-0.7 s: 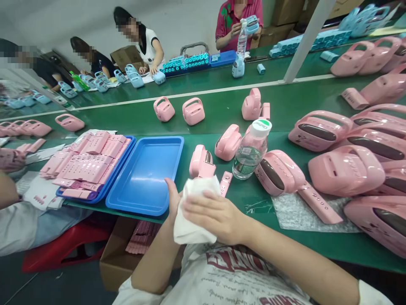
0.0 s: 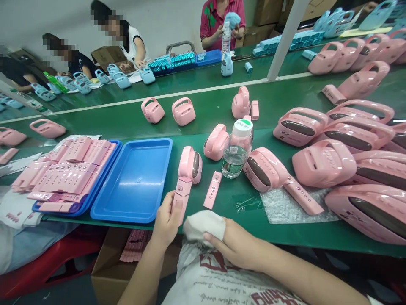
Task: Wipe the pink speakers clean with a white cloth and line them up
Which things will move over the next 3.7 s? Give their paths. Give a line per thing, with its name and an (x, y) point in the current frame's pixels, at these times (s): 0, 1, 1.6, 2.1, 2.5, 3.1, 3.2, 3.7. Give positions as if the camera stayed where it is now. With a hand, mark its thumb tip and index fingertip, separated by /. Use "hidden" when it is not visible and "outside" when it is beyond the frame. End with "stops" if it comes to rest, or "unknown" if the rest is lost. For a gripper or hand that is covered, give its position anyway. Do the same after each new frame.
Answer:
white cloth: (204, 226) hidden hidden (219, 92) hidden hidden hidden hidden
pink toy microphone: (181, 198) (202, 198) (202, 198) (202, 198) (202, 198) (171, 130) (178, 107) (203, 113)
pink speaker with handle: (191, 164) (191, 164) (188, 170) (189, 116) (213, 102) stops
pink speaker with handle: (183, 112) (183, 112) (178, 116) (176, 152) (180, 157) stops
left hand: (179, 198)/(182, 193) (176, 126)/(173, 120) (179, 114)/(177, 116) (177, 151)/(172, 153) (200, 206)/(199, 183) (171, 138)/(177, 120) (181, 115)/(182, 102) (202, 111)/(200, 107)

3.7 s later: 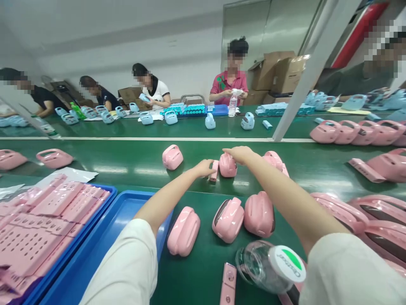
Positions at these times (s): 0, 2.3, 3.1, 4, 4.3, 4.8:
white cloth: hidden (103, 244) (106, 247) (113, 253) (122, 254) (137, 262)
pink toy microphone: (214, 170) (134, 267) stops
pink speaker with handle: (228, 164) (256, 162) stops
blue plastic tray: (108, 250) hidden hidden outside outside outside
blue tray of pink microphones: (44, 241) (44, 241) (65, 238) (69, 244) (76, 246) (90, 251)
right hand: (229, 160)/(227, 153) (77, 223)/(82, 227) (92, 230)/(100, 228) (103, 232)/(111, 229) (110, 234)/(117, 231) (124, 240)/(130, 239)

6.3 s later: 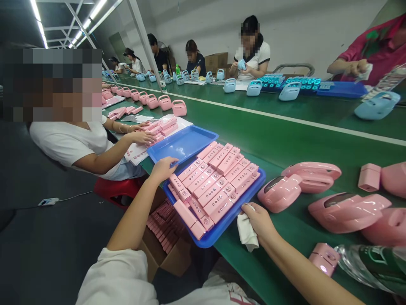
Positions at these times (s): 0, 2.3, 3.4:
white cloth: (247, 231) outside (392, 304)
pink speaker with handle: (279, 193) (279, 193) (299, 277)
left hand: (178, 164)/(179, 163) (311, 168)/(299, 143) (354, 271)/(331, 245)
right hand: (241, 204)/(244, 212) outside/(328, 283) outside/(339, 262)

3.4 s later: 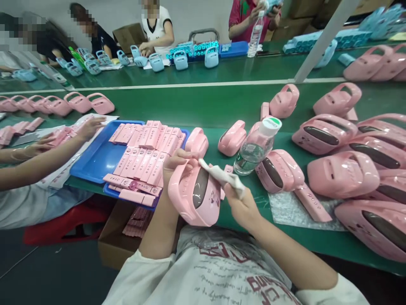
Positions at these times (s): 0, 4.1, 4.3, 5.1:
white cloth: (223, 177) hidden (277, 194) (262, 183)
pink speaker with handle: (195, 193) (216, 187) (217, 191) (193, 101)
left hand: (196, 171)/(190, 164) (218, 213)/(197, 175) (217, 219)/(198, 175) (197, 126)/(172, 102)

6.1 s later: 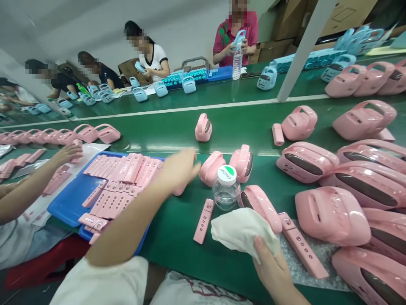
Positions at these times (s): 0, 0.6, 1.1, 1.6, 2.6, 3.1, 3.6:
white cloth: (236, 228) (238, 231) (239, 232) (261, 186) (320, 138) (298, 164) (272, 196)
pink toy microphone: (204, 220) (186, 135) (192, 137) (196, 148) stops
pink speaker with handle: (180, 185) (180, 185) (180, 185) (180, 198) (182, 205) (174, 215) (162, 229)
clear plastic bottle: (226, 187) (226, 187) (226, 187) (226, 187) (219, 184) (226, 189) (237, 196)
left hand: (200, 166)/(197, 160) (188, 145)/(184, 149) (195, 143)/(187, 142) (167, 190)/(177, 189) (199, 227)/(165, 199) unknown

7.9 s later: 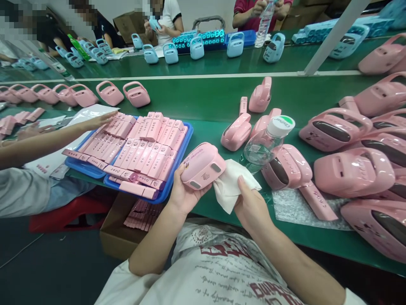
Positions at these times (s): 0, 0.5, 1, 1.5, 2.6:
white cloth: (233, 184) (246, 189) (224, 193) (229, 186) (245, 165)
pink speaker with handle: (202, 166) (201, 170) (206, 171) (204, 155) (206, 144)
left hand: (183, 162)/(198, 160) (182, 163)/(199, 161) (191, 166)/(198, 155) (212, 169)/(205, 155) (182, 163)/(212, 165)
right hand: (238, 174)/(226, 171) (239, 193)/(228, 180) (220, 167)/(217, 171) (232, 177)/(229, 174) (219, 182)/(219, 158)

